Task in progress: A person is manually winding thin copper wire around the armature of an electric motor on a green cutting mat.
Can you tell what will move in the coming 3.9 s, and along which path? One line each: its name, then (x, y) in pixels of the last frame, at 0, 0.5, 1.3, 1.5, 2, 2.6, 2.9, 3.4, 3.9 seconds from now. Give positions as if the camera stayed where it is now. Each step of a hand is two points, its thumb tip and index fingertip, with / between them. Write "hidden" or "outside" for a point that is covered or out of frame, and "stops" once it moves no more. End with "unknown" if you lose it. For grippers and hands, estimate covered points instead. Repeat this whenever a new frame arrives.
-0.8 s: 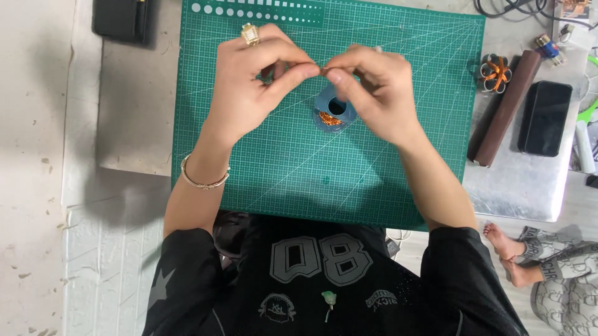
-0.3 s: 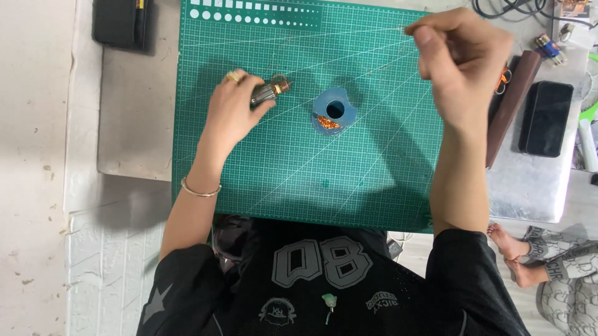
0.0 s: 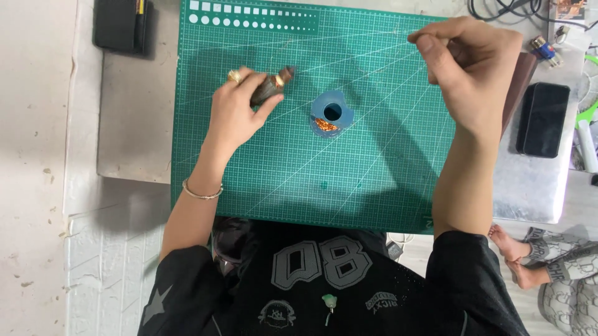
motor armature: (267, 89) (333, 89) (338, 102) (333, 104) (345, 71) (339, 89) (339, 102) stops
thin copper wire strand: (406, 39) (430, 50) (365, 77) (395, 64) (423, 59) (459, 54) (447, 64) (375, 99) (359, 97)
left hand: (281, 94)/(268, 81) (342, 101)/(337, 83) (347, 116)/(344, 76) (346, 115)/(344, 92) (330, 81)/(329, 51) (348, 106)/(341, 77) (343, 119)/(338, 92) (373, 108)/(372, 96) (350, 117)/(336, 80)
right hand: (423, 33)/(420, 39) (451, 47)/(438, 51) (382, 78)/(373, 79) (417, 59)/(405, 64) (411, 74)/(391, 60) (464, 53)/(461, 59) (452, 60)/(454, 63) (381, 88)/(383, 81) (364, 92)/(366, 94)

